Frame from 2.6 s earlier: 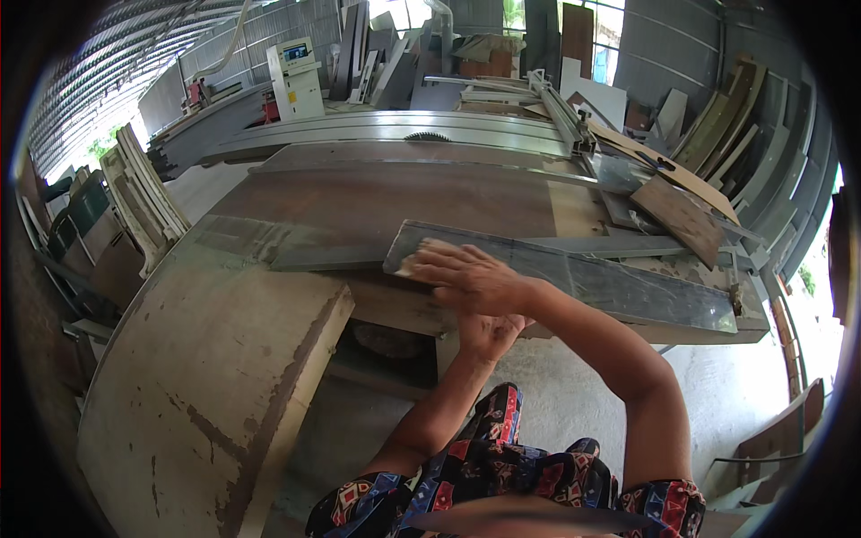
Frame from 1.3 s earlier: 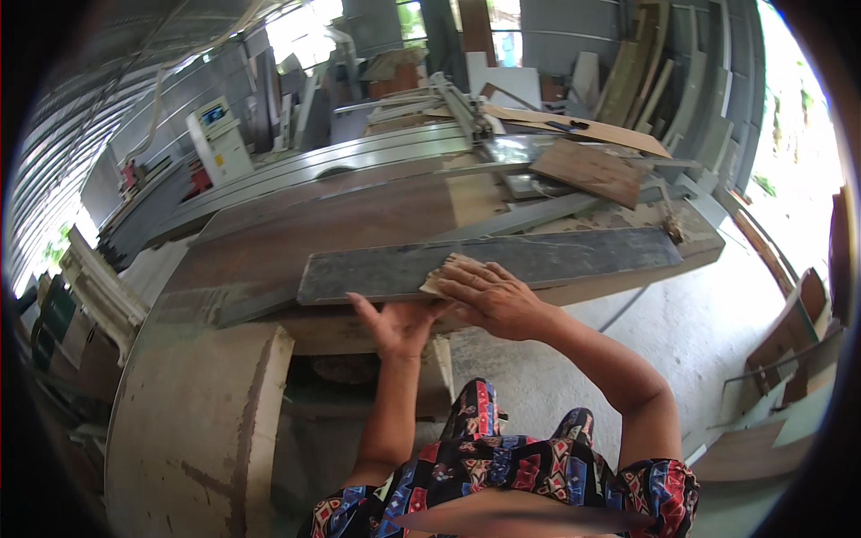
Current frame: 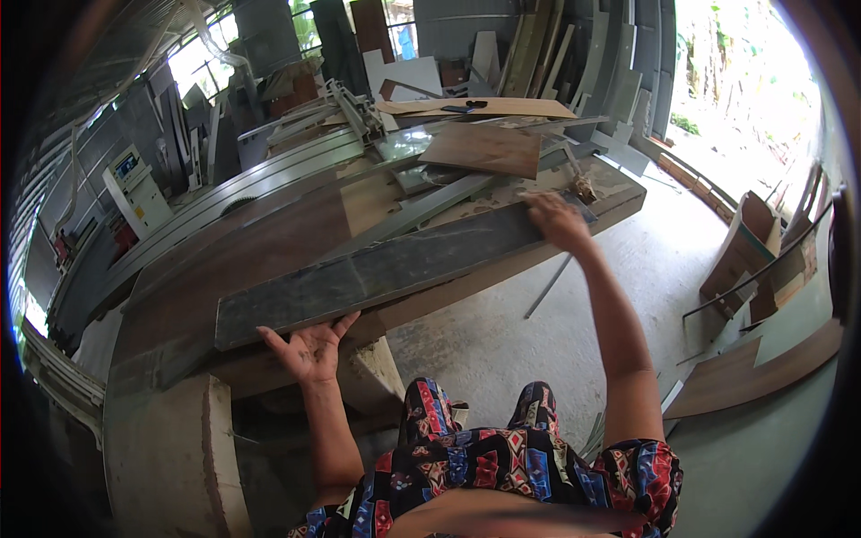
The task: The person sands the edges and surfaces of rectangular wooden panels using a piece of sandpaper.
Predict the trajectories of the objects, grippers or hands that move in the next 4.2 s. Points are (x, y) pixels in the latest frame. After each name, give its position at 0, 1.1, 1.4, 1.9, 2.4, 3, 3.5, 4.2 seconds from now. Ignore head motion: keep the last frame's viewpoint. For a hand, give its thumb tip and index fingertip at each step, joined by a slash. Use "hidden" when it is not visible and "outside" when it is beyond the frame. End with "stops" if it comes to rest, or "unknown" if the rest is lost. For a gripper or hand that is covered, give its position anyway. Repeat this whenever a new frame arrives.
long dark gray panel: (397, 262) (366, 273) (340, 278) stops
piece of sandpaper: (535, 199) (230, 306) (236, 331) (362, 293) (571, 202) (398, 252) (564, 197) (561, 195)
left hand: (256, 330)/(297, 285) (275, 339)/(304, 292) (301, 326)/(310, 297) (271, 318)/(309, 272) stops
right hand: (532, 214)/(529, 198) (253, 329)/(236, 309) (269, 353)/(243, 337) (402, 317)/(371, 297) (576, 212)/(569, 199) (422, 270)/(408, 248) (569, 207)/(560, 195) (563, 201)/(563, 189)

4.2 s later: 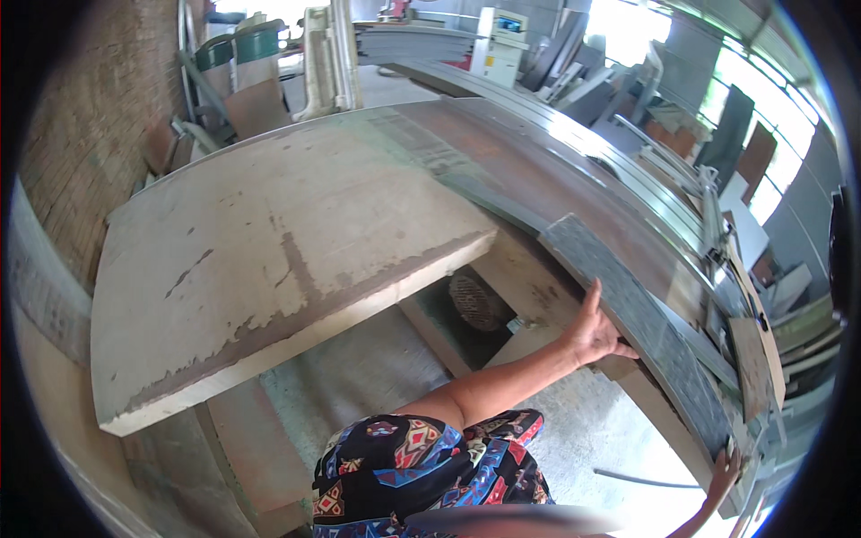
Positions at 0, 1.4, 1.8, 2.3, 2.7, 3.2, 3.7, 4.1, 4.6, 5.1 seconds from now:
long dark gray panel: (646, 320) (653, 330) (664, 352) (664, 354) (673, 369) (665, 360) (656, 350) (657, 343) (656, 346) (667, 359)
piece of sandpaper: (729, 449) (731, 459) (700, 376) (610, 290) (706, 402) (732, 454) (668, 329) (570, 227) (581, 263) (700, 394)
left hand: (597, 276)/(638, 289) (586, 280)/(596, 330) (584, 275)/(630, 290) (564, 271)/(609, 280) (590, 273)/(623, 280) unknown
right hand: (726, 454)/(734, 447) (723, 472)/(730, 456) (691, 388)/(696, 372) (587, 314)/(598, 285) (695, 413)/(701, 395) (728, 451)/(732, 446) (658, 350)/(664, 328) (561, 255)/(562, 227) (575, 297)/(569, 268) (687, 412)/(695, 392)

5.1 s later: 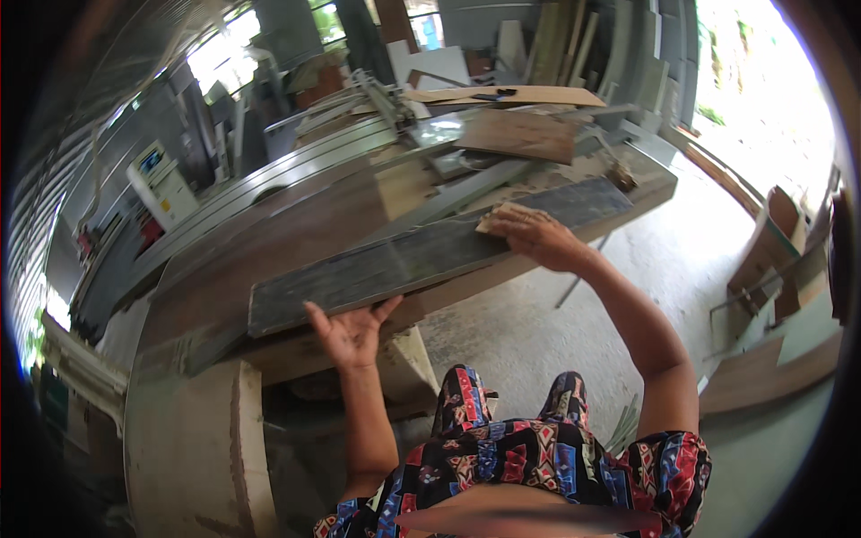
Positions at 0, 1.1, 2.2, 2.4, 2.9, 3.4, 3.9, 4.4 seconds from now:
long dark gray panel: (433, 252) (445, 245) (396, 246) (392, 245) (388, 244) (404, 232) (389, 242) (390, 239)
piece of sandpaper: (499, 219) (611, 196) (554, 154) (468, 178) (213, 285) (288, 247) (552, 154) (494, 167)
left hand: (305, 304)/(339, 266) (298, 302)/(326, 270) (274, 306)/(293, 258) (278, 305)/(296, 258) (310, 277)/(336, 243) (294, 290)/(309, 250) (273, 299)/(296, 257) (275, 294)/(297, 258)
right hand: (510, 241)/(493, 224) (609, 208)/(603, 196) (562, 166)/(559, 151) (477, 197)/(467, 183) (221, 298)/(211, 283) (309, 262)/(292, 245) (556, 167)/(550, 155) (510, 186)/(499, 170)

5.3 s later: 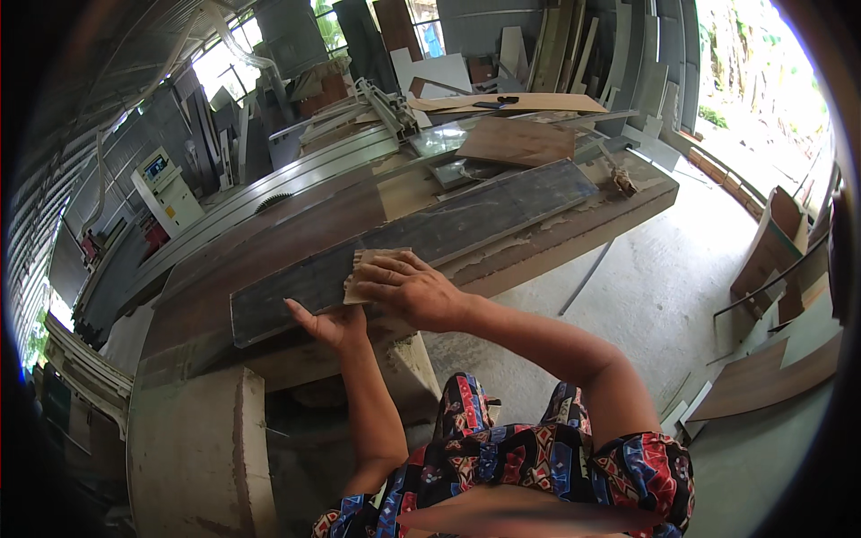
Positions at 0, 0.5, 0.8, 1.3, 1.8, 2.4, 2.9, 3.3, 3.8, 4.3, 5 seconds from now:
long dark gray panel: (410, 239) (405, 246) (403, 250) (404, 250) (393, 253) (398, 252) (392, 256) (402, 250) (350, 259) (383, 242) (407, 245)
piece of sandpaper: (366, 273) (561, 178) (458, 219) (454, 221) (457, 226) (429, 211) (261, 280) (218, 306) (303, 270) (409, 220) (444, 206)
left hand: (286, 299)/(307, 262) (286, 305)/(303, 271) (284, 304)/(302, 273) (283, 311)/(306, 272) (286, 314)/(305, 267) (297, 296)/(312, 264) (314, 288)/(321, 261) (376, 268)/(364, 259) (320, 272)/(332, 269) (311, 277)/(323, 270) (291, 290)/(310, 267)
right hand: (388, 305)/(363, 286) (554, 190)/(551, 179) (469, 235)/(457, 222) (472, 244)/(457, 222) (476, 239)/(461, 220) (451, 226)/(435, 210) (286, 288)/(270, 273) (247, 311)/(217, 306) (338, 271)/(308, 265) (441, 238)/(412, 226) (458, 241)/(431, 221)

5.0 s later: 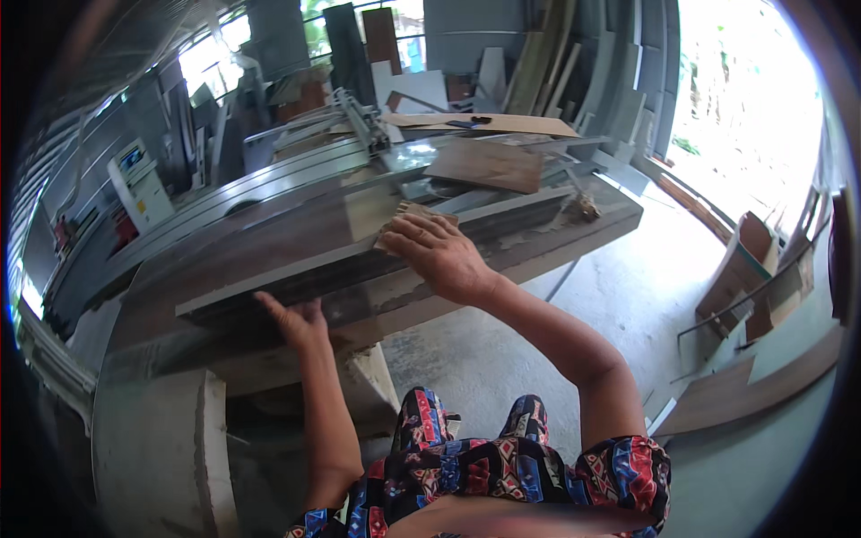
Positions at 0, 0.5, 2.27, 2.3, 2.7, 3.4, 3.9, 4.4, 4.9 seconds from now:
long dark gray panel: (370, 258) (374, 255) (340, 271) (340, 272) (347, 268) (381, 254) (341, 273) (301, 285) (204, 346)
piece of sandpaper: (408, 222) (554, 184) (207, 286) (211, 285) (320, 252) (555, 183) (499, 202) (511, 210) (355, 184)
left hand: (255, 295)/(275, 274) (251, 298)/(263, 274) (286, 304)/(294, 277) (286, 303)/(294, 276) (271, 295)/(285, 282) (251, 297)/(264, 276) (257, 313)/(274, 285) (235, 319)/(261, 271) (175, 361)/(200, 324)
right hand: (419, 257)/(393, 236) (547, 196)/(544, 180) (211, 317)/(193, 309) (214, 316)/(195, 309) (335, 284)/(308, 270) (551, 196)/(547, 178) (510, 235)/(497, 205) (522, 223)/(506, 205) (380, 195)/(353, 182)

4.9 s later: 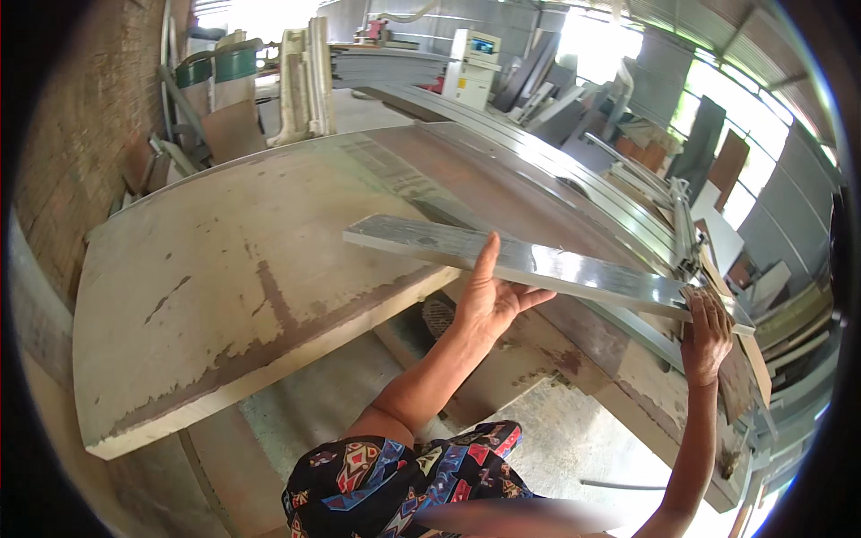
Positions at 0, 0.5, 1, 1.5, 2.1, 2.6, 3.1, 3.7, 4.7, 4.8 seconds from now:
long dark gray panel: (545, 266) (445, 214) (300, 252) (311, 254) (320, 257) (340, 242) (534, 279) stops
piece of sandpaper: (697, 296) (695, 268) (689, 339) (669, 345) (656, 381) (656, 382) (657, 377) (652, 379) hidden hidden
short brown wooden panel: (737, 379) (737, 379) (737, 379) (737, 379) (737, 379) (737, 379) (737, 379) (737, 379) (739, 372) (740, 361)
left hand: (490, 234)/(524, 236) (380, 214)/(420, 206) (269, 263)/(282, 237) (272, 268)/(285, 247) (285, 263)/(339, 249) (286, 255)/(331, 254) (490, 237)/(512, 222) (706, 386)/(729, 365) (719, 382)/(726, 374) (726, 371)/(729, 363)
right hand: (698, 320)/(700, 294) (708, 291)/(699, 266) (696, 353)/(694, 337) (676, 358)/(676, 343) (663, 392)/(665, 379) (655, 405)/(663, 386) (652, 402)/(663, 381) (643, 396)/(654, 376) (640, 387)/(652, 369) (640, 390)/(649, 372)

